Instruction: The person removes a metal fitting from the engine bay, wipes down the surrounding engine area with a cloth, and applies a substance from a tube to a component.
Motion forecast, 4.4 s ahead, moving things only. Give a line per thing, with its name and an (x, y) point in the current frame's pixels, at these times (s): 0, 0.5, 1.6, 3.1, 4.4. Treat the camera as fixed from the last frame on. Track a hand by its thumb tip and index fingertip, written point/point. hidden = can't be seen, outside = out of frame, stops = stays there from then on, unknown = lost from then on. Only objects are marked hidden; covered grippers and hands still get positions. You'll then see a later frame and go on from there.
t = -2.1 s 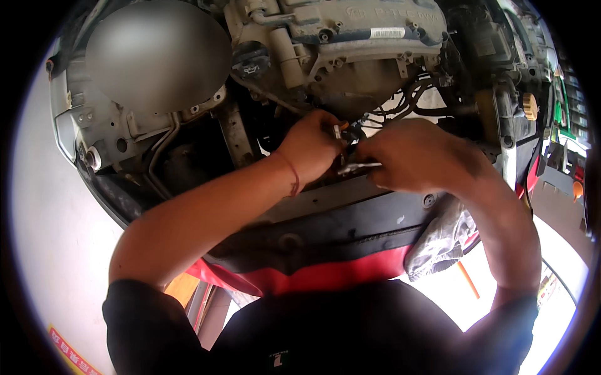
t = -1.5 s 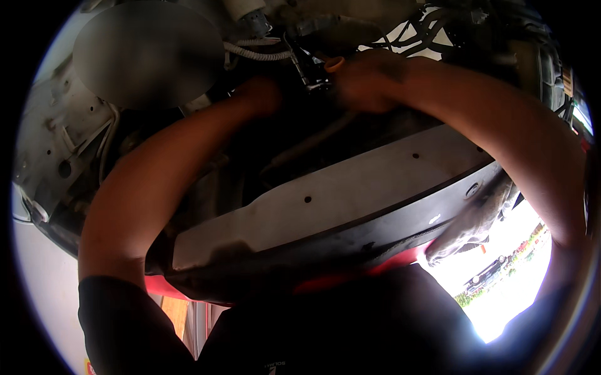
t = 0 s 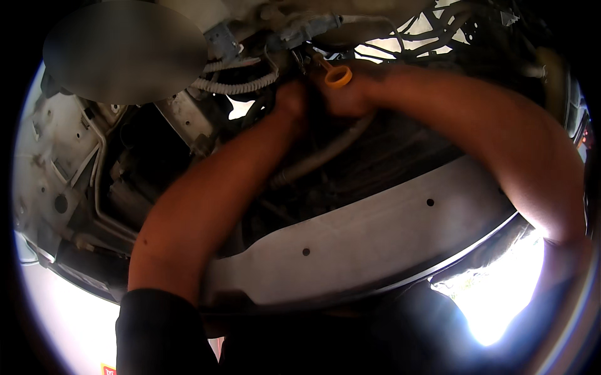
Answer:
left hand: (315, 85)/(323, 87) (319, 74)/(334, 79) (317, 72)/(332, 76) (295, 112)/(278, 104) (312, 109)/(300, 101)
right hand: (338, 108)/(342, 101) (332, 103)/(331, 93) (316, 124)/(308, 106) (318, 74)/(320, 75) (321, 74)/(322, 74)

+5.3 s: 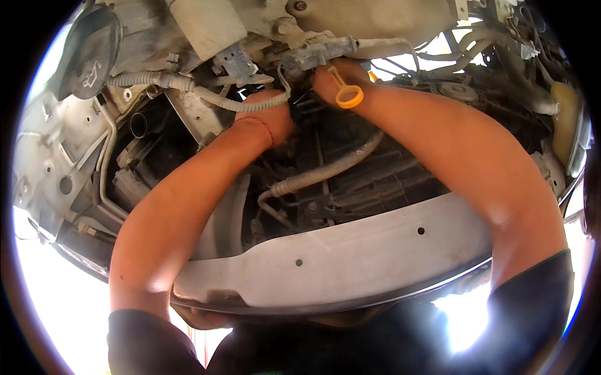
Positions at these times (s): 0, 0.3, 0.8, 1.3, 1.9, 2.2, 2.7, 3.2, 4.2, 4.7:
left hand: (287, 118)/(278, 114) (336, 130)/(322, 129) (293, 123)/(280, 114) (334, 120)/(314, 121) (314, 122)/(302, 116) (293, 121)/(282, 110) (333, 117)/(323, 119) (341, 127)/(328, 131) (301, 117)/(285, 113) (350, 130)/(340, 138)

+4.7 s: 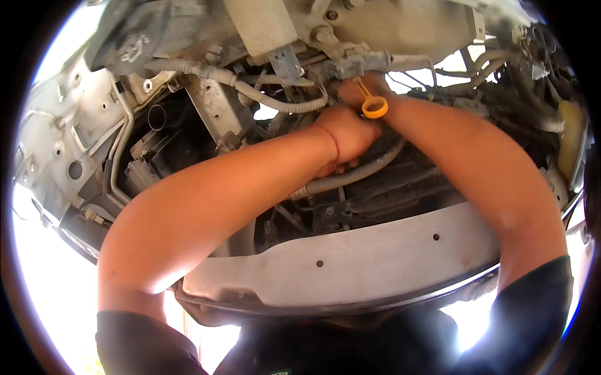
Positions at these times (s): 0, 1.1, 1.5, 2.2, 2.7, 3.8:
left hand: (369, 141)/(357, 148) (303, 128)/(295, 122) (294, 130)/(286, 124) (361, 131)/(342, 131) (346, 123)/(327, 117) (318, 132)/(308, 124)

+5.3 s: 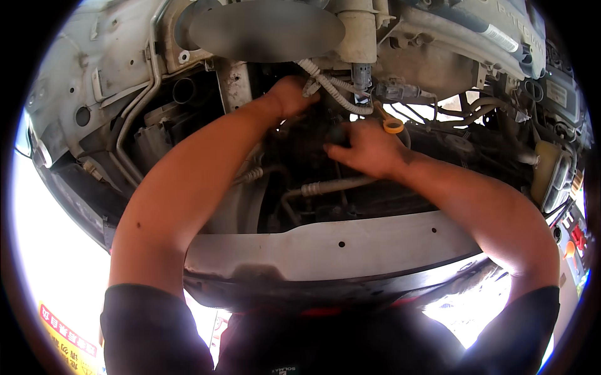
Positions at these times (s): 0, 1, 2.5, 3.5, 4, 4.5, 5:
left hand: (320, 98)/(314, 96) (339, 102)/(334, 99) (332, 108)/(328, 98) (331, 95)/(342, 113) (324, 103)/(330, 121) (326, 107)/(325, 123) (326, 113)/(323, 122)
right hand: (331, 151)/(340, 142) (354, 157)/(354, 156) (350, 137)/(348, 132) (314, 141)/(323, 145) (311, 153)/(317, 151) (340, 151)/(345, 142) (334, 155)/(335, 141)

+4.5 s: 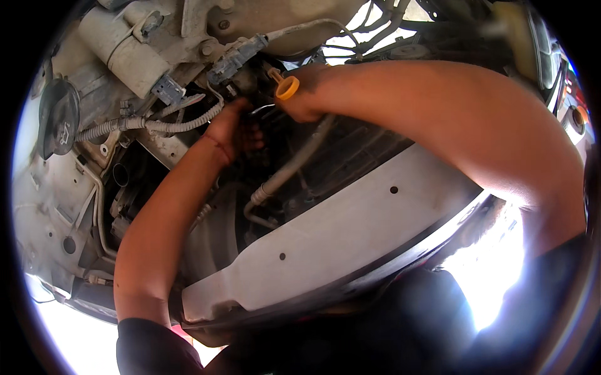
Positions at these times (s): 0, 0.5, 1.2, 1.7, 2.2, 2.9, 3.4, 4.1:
left hand: (247, 102)/(259, 115) (251, 105)/(257, 115) (255, 105)/(259, 113) (260, 123)/(247, 114) (252, 121)/(236, 116) (258, 120)/(243, 116) stops
right hand: (278, 136)/(282, 122) (272, 145)/(270, 128) (263, 152)/(262, 131) (277, 132)/(285, 116) (289, 125)/(298, 113) (292, 131)/(299, 125) (272, 135)/(280, 125) (279, 136)/(281, 121)

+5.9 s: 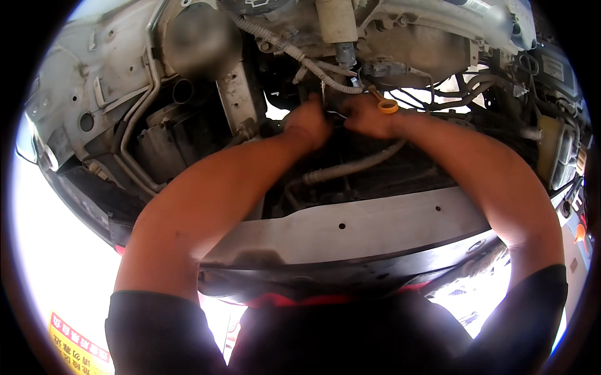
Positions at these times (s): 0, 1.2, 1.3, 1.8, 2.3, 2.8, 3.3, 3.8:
silver offset wrench: (337, 113) (344, 112) (349, 113) (353, 113) hidden hidden hidden hidden
left hand: (330, 117)/(316, 103) (331, 119)/(324, 119) (339, 118)/(335, 126) (341, 111)/(342, 116) (328, 98)/(324, 101) stops
right hand: (345, 123)/(347, 117) (353, 126)/(364, 123) (357, 121)/(367, 119) (354, 120)/(362, 112) (334, 135)/(344, 136) (350, 133)/(360, 124) (343, 125)/(356, 120) (341, 127)/(360, 122)

